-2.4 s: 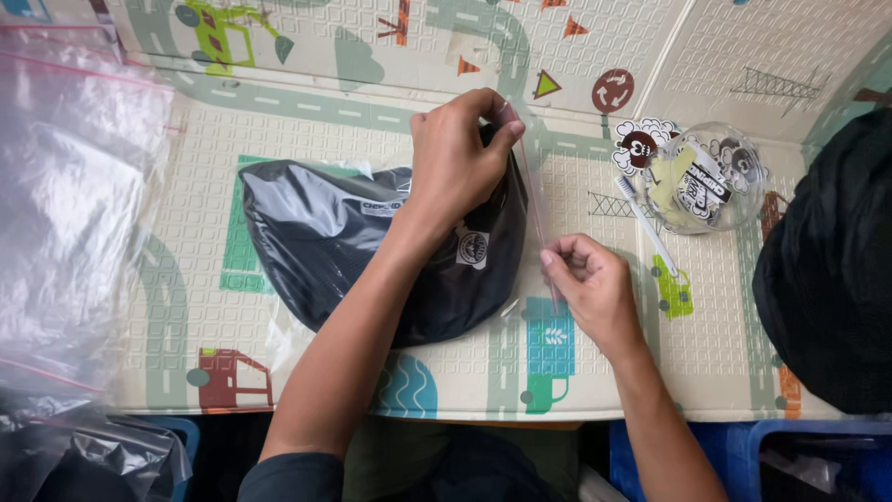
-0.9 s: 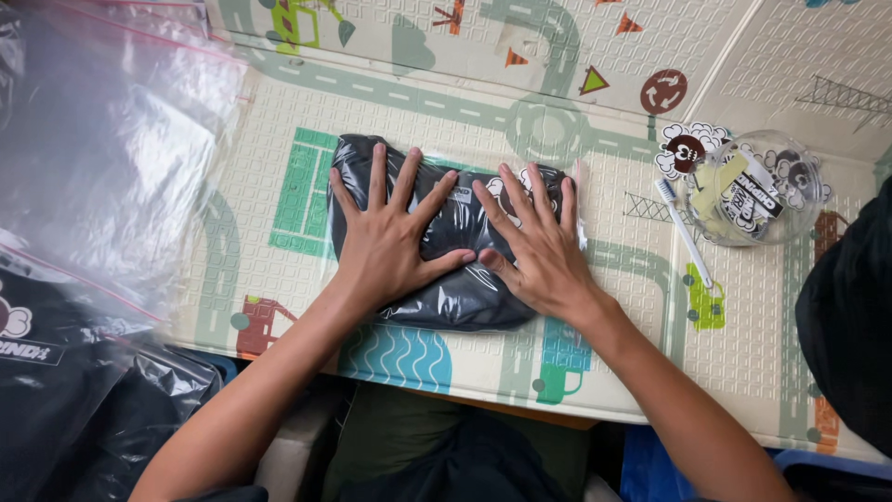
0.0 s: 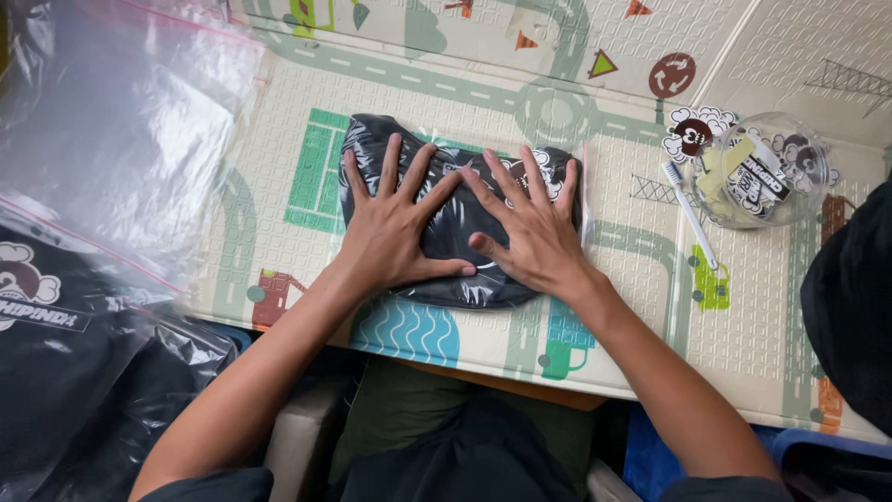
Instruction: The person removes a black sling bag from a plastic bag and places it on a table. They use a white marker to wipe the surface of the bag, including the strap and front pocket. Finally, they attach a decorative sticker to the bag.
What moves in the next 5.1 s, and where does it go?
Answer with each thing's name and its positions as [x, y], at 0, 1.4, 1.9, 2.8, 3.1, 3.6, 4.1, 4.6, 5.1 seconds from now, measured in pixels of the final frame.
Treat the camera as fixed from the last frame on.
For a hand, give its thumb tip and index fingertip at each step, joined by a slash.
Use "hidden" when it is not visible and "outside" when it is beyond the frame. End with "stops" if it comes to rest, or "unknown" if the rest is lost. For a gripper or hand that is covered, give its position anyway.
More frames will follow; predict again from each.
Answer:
left hand: [473, 271]/[461, 175] [569, 312]/[571, 308] [554, 294]/[563, 292] [540, 288]/[538, 290] [514, 254]/[516, 252] [408, 203]/[386, 143] [424, 162]/[408, 105] [431, 236]/[428, 177] [550, 277]/[570, 248]
right hand: [461, 244]/[461, 172] [577, 304]/[576, 292] [558, 300]/[561, 293] [612, 191]/[610, 187] [597, 179]/[594, 177] [527, 186]/[544, 144] [485, 198]/[498, 148] [467, 249]/[470, 189] [640, 181]/[645, 152]

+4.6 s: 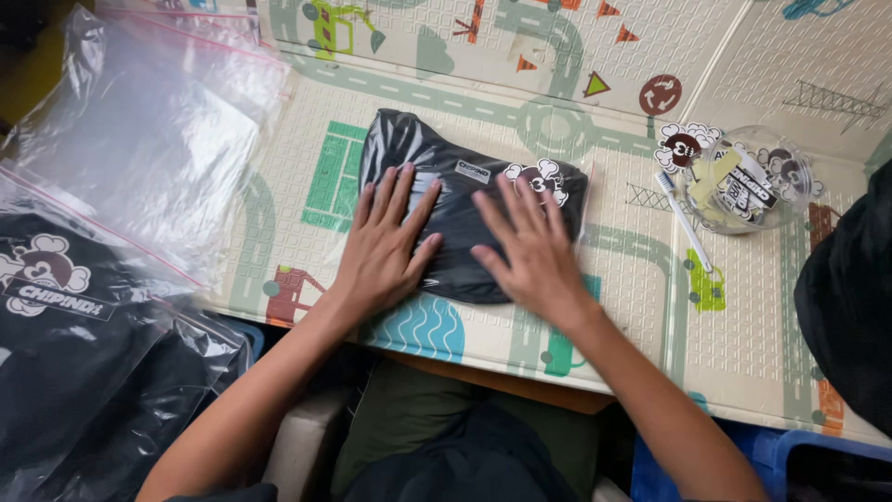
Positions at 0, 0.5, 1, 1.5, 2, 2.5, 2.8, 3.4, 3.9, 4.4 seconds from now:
black sling bag in clear plastic sleeve: [467, 212] [468, 205] [521, 108] [499, 205] [501, 208] [511, 209] [496, 204] [503, 196] [454, 114] [92, 256]
left hand: [440, 237]/[438, 182] [551, 278]/[570, 249] [409, 115]/[450, 105] [360, 209]/[358, 205] [445, 185]/[429, 135] [464, 175]/[444, 112] [507, 220]/[506, 163] [550, 305]/[556, 221] [397, 132]/[418, 91] [117, 298]/[117, 293]
right hand: [473, 250]/[476, 194] [634, 186]/[637, 160] [636, 184]/[637, 153] [598, 180]/[634, 132] [572, 173]/[600, 152] [553, 228]/[579, 177] [499, 185]/[513, 134] [623, 187]/[618, 152] [584, 172]/[554, 153] [204, 280]/[217, 205]

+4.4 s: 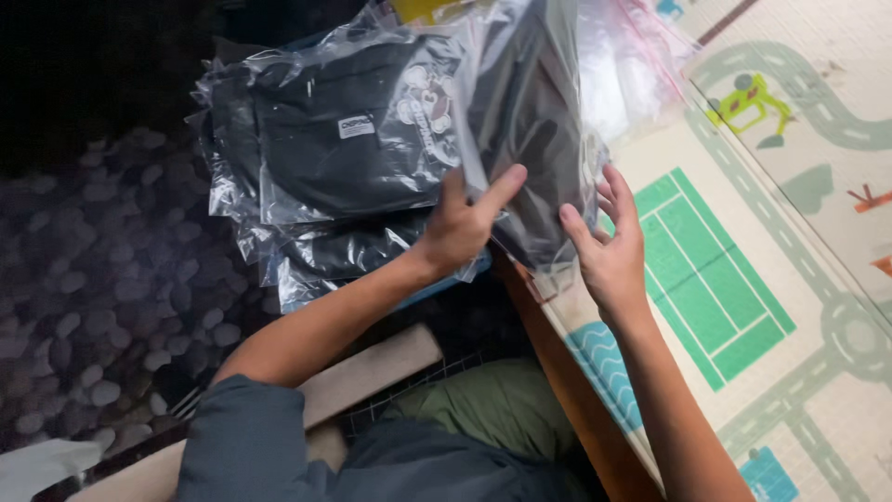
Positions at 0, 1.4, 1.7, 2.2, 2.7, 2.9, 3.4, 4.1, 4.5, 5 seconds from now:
black sling bag in clear plastic sleeve: [527, 132] hidden hidden hidden hidden hidden hidden [610, 163] stops
black sling bag with strap: hidden outside outside outside outside outside outside [831, 406] [818, 422] [851, 405]
white toothbrush: outside outside outside outside outside outside outside outside [863, 403] [774, 358]
left hand: [533, 176]/[513, 167] [697, 409]/[684, 410] outside outside outside [873, 413]/outside [872, 143]/outside [758, 283]/[753, 274] [697, 318]/[695, 300] [681, 306]/[672, 286]
right hand: [559, 207]/[610, 167] outside outside unknown

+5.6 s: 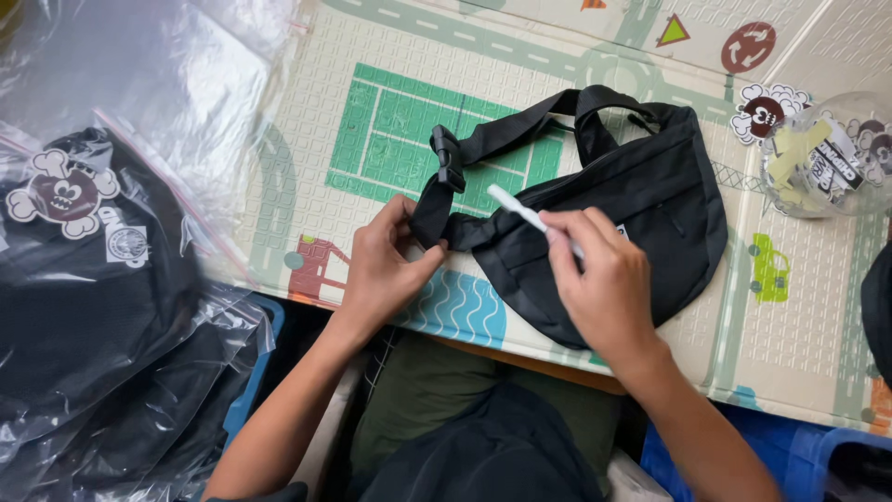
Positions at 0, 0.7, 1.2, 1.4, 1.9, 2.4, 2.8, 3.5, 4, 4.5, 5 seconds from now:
black sling bag with strap: [606, 223] [606, 223] [597, 230] [594, 238] [602, 228] [603, 227] [607, 221] [605, 228] [604, 224] [606, 222] [617, 227]
white toothbrush: [532, 218] [541, 224] [595, 198] [701, 151] [740, 154] [651, 166] [503, 274] [731, 161] [627, 175] [636, 207] [746, 149]
left hand: [441, 242]/[429, 229] [444, 233]/[418, 173] [454, 230]/[473, 223] [461, 237]/[491, 214] [463, 233]/[485, 217] [468, 237]/[491, 220] [472, 234]/[490, 220] [469, 242]/[488, 242] [471, 244]/[490, 243] [472, 239]/[489, 237] [492, 250]/[500, 238]
right hand: [548, 234]/[534, 225] [564, 232]/[553, 226] [612, 211]/[612, 205] [705, 170]/[703, 167] [746, 165]/[747, 160] [676, 174]/[675, 171] [533, 283]/[530, 274] [738, 180]/[736, 172] [645, 182]/[646, 178] [642, 238]/[643, 236] [754, 165]/[754, 163]

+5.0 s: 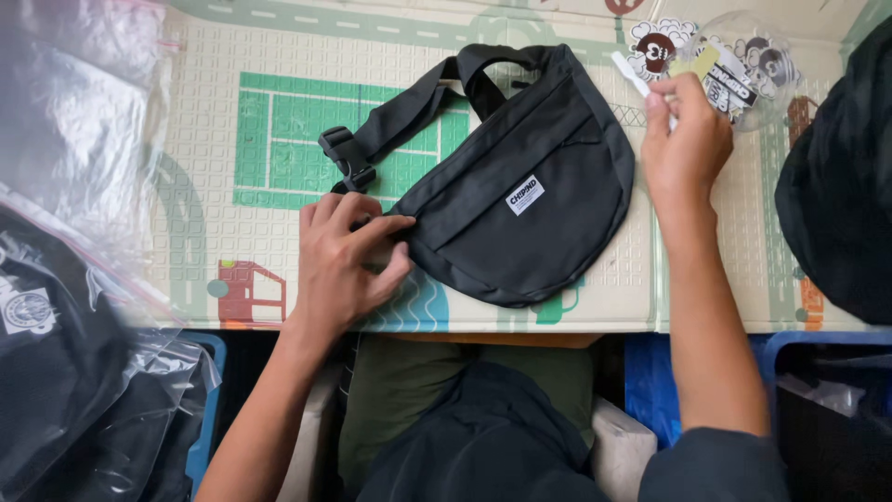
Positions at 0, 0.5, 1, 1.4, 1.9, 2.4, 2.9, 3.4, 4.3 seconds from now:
black sling bag with strap: [523, 185] [527, 184] [527, 183] [529, 186] [534, 181] [527, 180] [482, 162] [472, 166] [433, 137]
white toothbrush: [641, 86] [494, 255] [570, 177] [499, 285] [565, 287] [636, 160] [601, 146] [619, 171] [629, 118]
left hand: [409, 234]/[413, 220] [445, 211]/[432, 222] [442, 217]/[464, 193] [445, 214]/[463, 195] [443, 202]/[464, 186] [434, 205]/[462, 194] [415, 176]/[418, 152] [417, 187]/[432, 139] [500, 225]/[492, 221]
right hand: [648, 101]/[647, 98] [509, 255]/[501, 255] [594, 172]/[591, 170] [519, 286]/[513, 287] [580, 288]/[574, 285] [625, 191]/[625, 187] [615, 159]/[614, 159] [626, 194]/[624, 189] [636, 131]/[636, 129]

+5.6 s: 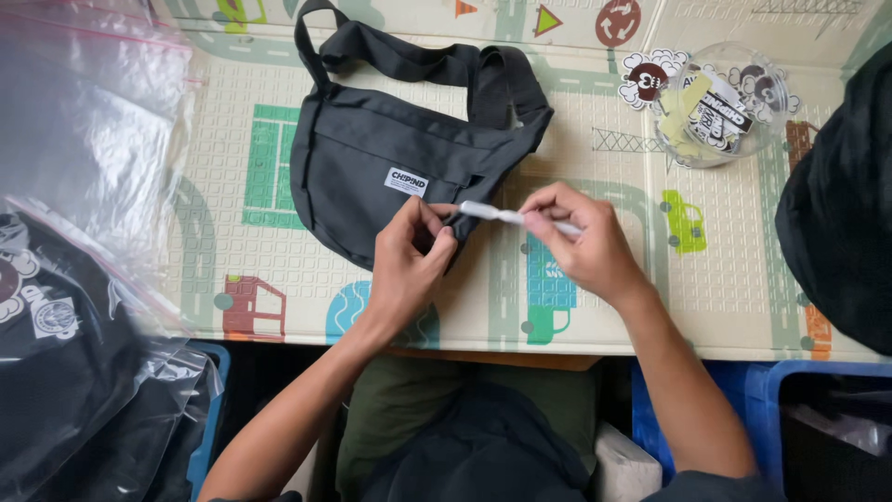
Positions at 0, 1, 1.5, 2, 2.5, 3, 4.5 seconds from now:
black sling bag with strap: [408, 174] [406, 172] [408, 175] [403, 172] [401, 171] [398, 172] [439, 188]
white toothbrush: [514, 218] [564, 127] [544, 117] [572, 142] [520, 195] [500, 203] [501, 196]
left hand: [450, 231]/[442, 239] [454, 243]/[450, 251] [459, 244]/[470, 243] [468, 234]/[475, 217] [462, 227]/[465, 205] [448, 235]/[460, 189] [451, 274]/[412, 208]
right hand: [530, 207]/[528, 203] [581, 136]/[571, 159] [547, 128]/[557, 137] [568, 155]/[573, 174] [536, 190]/[537, 211] [504, 210]/[509, 226] [509, 211]/[513, 211]

